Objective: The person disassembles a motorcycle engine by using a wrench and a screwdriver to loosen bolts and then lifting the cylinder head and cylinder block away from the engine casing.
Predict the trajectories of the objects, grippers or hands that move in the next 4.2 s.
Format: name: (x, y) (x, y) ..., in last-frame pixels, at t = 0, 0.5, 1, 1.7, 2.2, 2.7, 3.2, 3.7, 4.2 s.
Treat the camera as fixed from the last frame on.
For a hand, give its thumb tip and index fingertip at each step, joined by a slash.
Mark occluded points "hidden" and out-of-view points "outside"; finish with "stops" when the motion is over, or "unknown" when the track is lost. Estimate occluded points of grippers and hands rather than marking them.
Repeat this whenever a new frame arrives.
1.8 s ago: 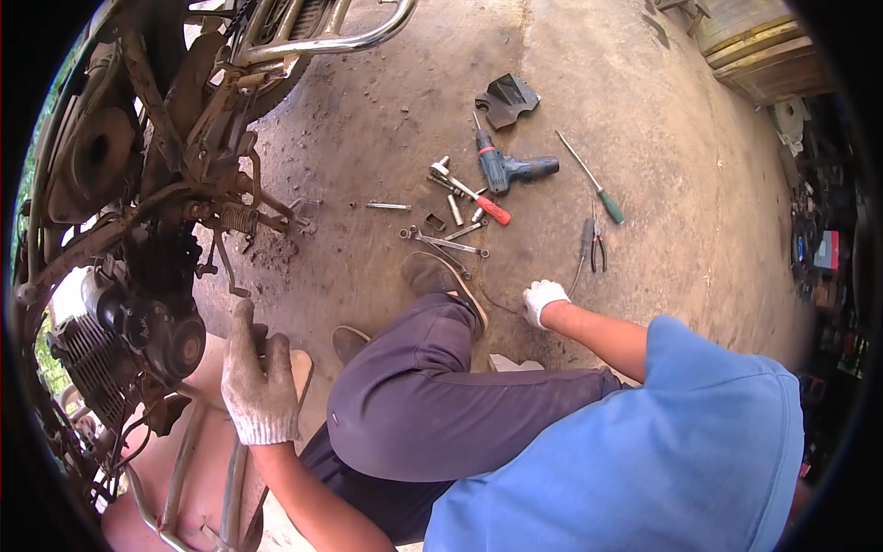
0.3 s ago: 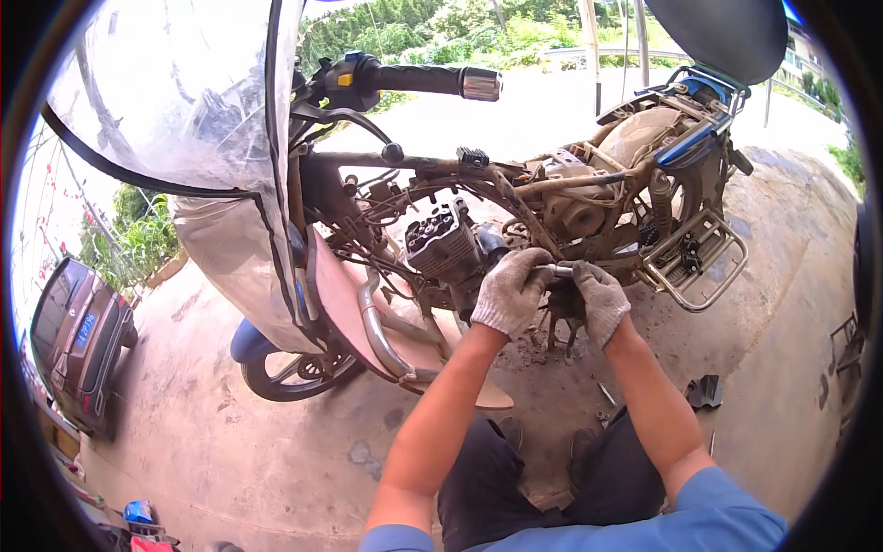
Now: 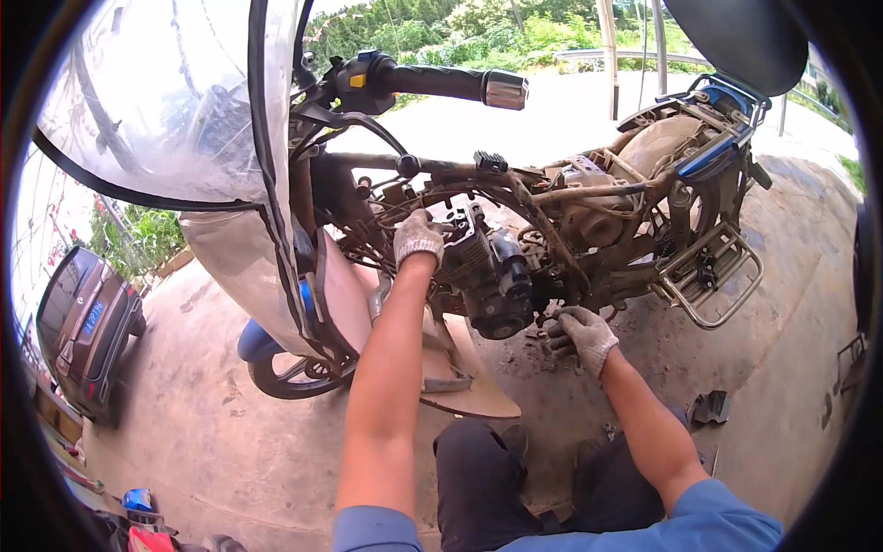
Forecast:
left hand: (437, 222)/(427, 218) (454, 218)/(451, 210) (458, 215)/(444, 212) (446, 214)/(446, 210) (421, 212)/(414, 202) (429, 215)/(422, 208) (429, 211)/(423, 201) (417, 189)/(405, 192) unknown
right hand: (563, 315)/(554, 314) (566, 333)/(568, 321) (561, 350)/(561, 334) (578, 361)/(571, 341) (559, 354)/(562, 342) (565, 360)/(568, 348) (575, 359)/(574, 341) (687, 451)/(689, 450) (610, 517)/(614, 512)

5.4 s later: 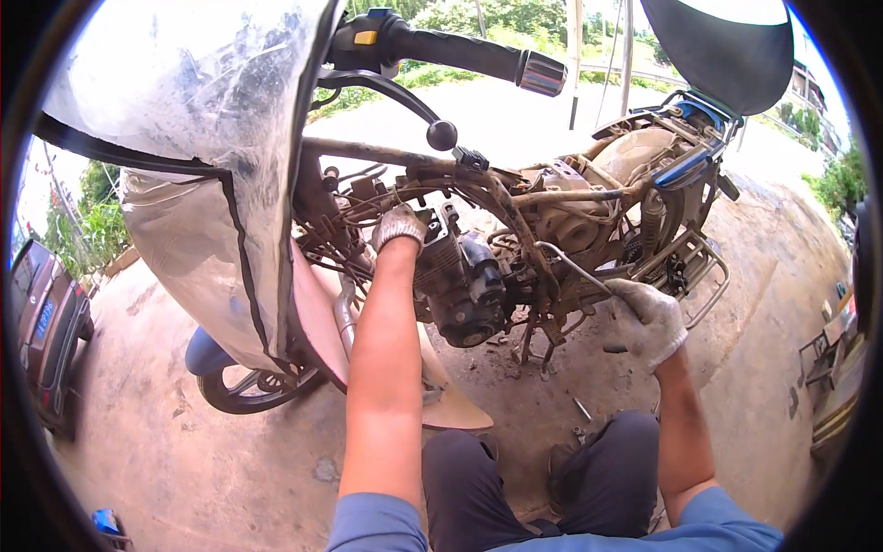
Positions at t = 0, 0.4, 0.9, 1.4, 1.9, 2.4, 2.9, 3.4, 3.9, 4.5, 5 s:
bent metal rod tool: (607, 291) (494, 242) (479, 229) (558, 214) (573, 50) (215, 8) (304, 142) (546, 256) (569, 251) (571, 252) (551, 263)
motorcycle handlebar with windshield: (315, 58) (315, 58) (315, 58) (315, 58) (317, 75) (223, 58) (200, 57) (255, 83) stops
right hand: (615, 303)/(609, 287) (491, 247)/(487, 239) (475, 234)/(474, 229) (549, 223)/(548, 221) (535, 41)/(514, 69) (178, 45)/(207, 50) (224, 15)/(243, 20) (521, 274)/(513, 265) (547, 282)/(539, 273) (543, 282)/(535, 271) (538, 291)/(530, 281)

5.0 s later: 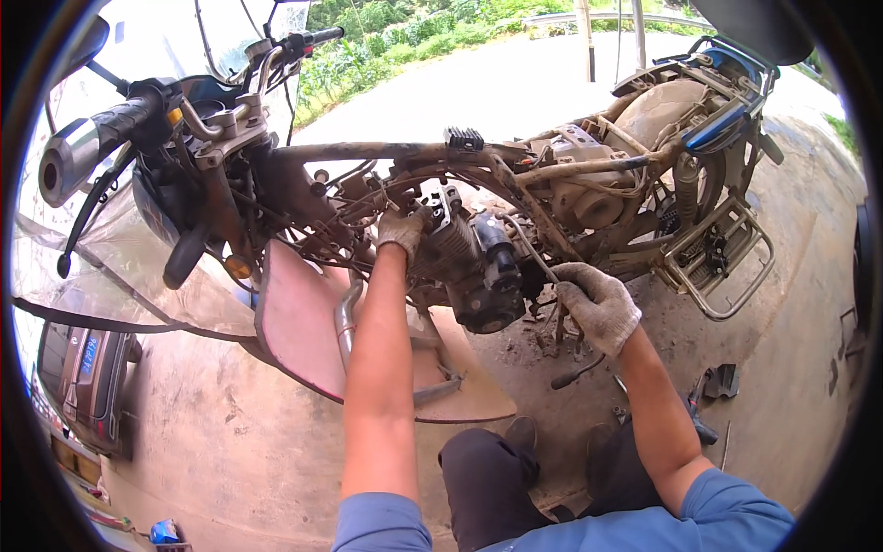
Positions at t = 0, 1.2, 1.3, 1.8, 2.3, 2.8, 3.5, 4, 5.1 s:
bent metal rod tool: (557, 283) (496, 236) (499, 235) (506, 243) (490, 233) (476, 234) (468, 240) (603, 345) (736, 317)
silver tubular socket wrench: hidden hidden hidden hidden hidden hidden hidden (518, 294) (678, 236)
left hand: (430, 207)/(422, 204) (436, 204)/(417, 198) (435, 204)/(418, 200) (436, 204)/(421, 205) (416, 198)/(405, 208) (412, 195)/(401, 209) (422, 221)/(421, 227) (530, 297)/(532, 279) (680, 270)/(684, 259)
right hand: (562, 288)/(554, 275) (493, 240)/(491, 226) (498, 238)/(496, 225) (503, 245)/(502, 230) (483, 232)/(481, 223) (463, 233)/(463, 224) (461, 241)/(459, 230) (608, 353)/(607, 339) (728, 320)/(725, 317)

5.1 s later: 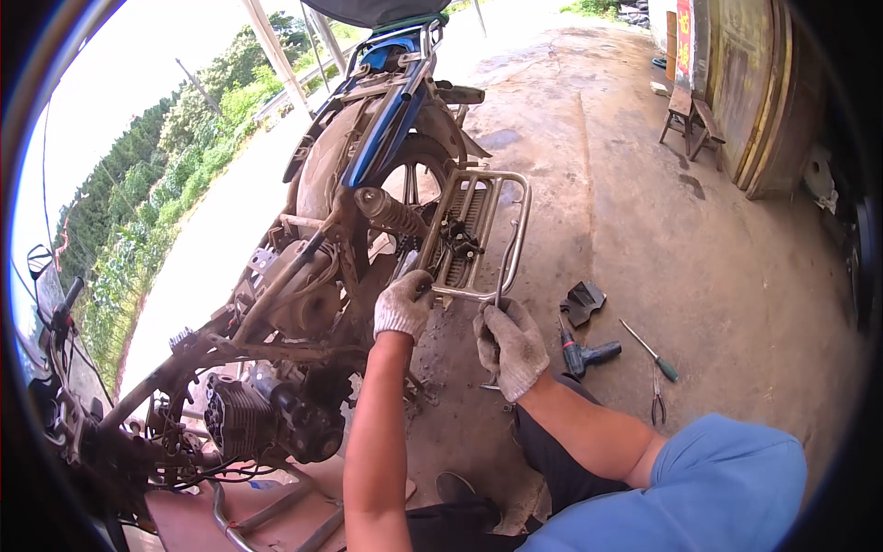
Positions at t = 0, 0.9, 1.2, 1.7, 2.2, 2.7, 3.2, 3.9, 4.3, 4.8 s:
bent metal rod tool: (498, 299) (487, 304) (435, 352) (358, 447) (370, 468) (368, 475) (361, 474) (373, 461) (331, 453) (334, 469)
silver tubular socket wrench: (407, 265) (366, 349) hidden hidden hidden hidden hidden hidden hidden hidden
left hand: (431, 291)/(428, 278) (368, 342)/(357, 347) (231, 428)/(237, 430) (206, 412)/(207, 414) (201, 402)/(200, 406) (197, 403)/(193, 398) (200, 407)/(199, 415) (201, 393)/(195, 400) (205, 394)/(198, 401) (197, 406)/(193, 410)
right hand: (490, 310)/(486, 309) (483, 311)/(477, 313) (428, 356)/(423, 358) (364, 459)/(359, 463) (373, 476)/(369, 476) (370, 481)/(368, 477) (363, 482)/(362, 477) (377, 469)/(373, 460) (333, 463)/(333, 460) (334, 476)/(336, 471)

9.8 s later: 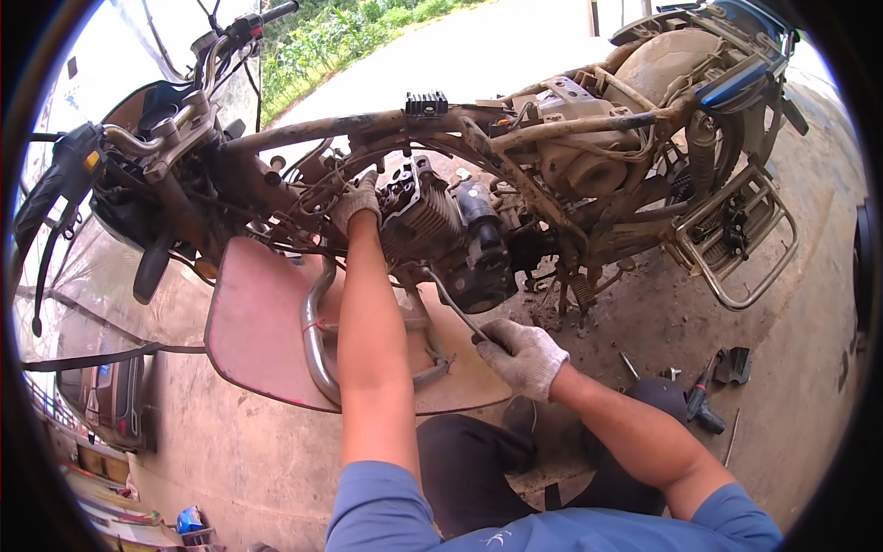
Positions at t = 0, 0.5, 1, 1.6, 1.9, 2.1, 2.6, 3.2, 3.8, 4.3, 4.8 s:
bent metal rod tool: (481, 335) (463, 351) (493, 307) (425, 237) (403, 199) (406, 194) (417, 190) (403, 200) (439, 286) (387, 187) (383, 195)
silver tubular socket wrench: hidden hidden hidden hidden (338, 230) (359, 251) (363, 242) (385, 259) (395, 281) hidden hidden
left hand: (370, 172)/(332, 184) (353, 179)/(331, 188) (379, 166)/(344, 172) (349, 186)/(341, 186) (344, 231)/(338, 229) (365, 250)/(361, 247) (367, 250)/(369, 244) (359, 254)/(367, 250) (343, 258)/(359, 260) (372, 246)/(372, 241) (378, 238)/(379, 239)
right hand: (483, 341)/(483, 333) (474, 348)/(474, 340) (489, 319)/(487, 307) (419, 241)/(425, 230) (401, 206)/(407, 206) (401, 209)/(412, 206) (407, 198)/(415, 196) (396, 209)/(404, 200) (434, 293)/(432, 271) (396, 206)/(400, 199) (377, 203)/(387, 198)

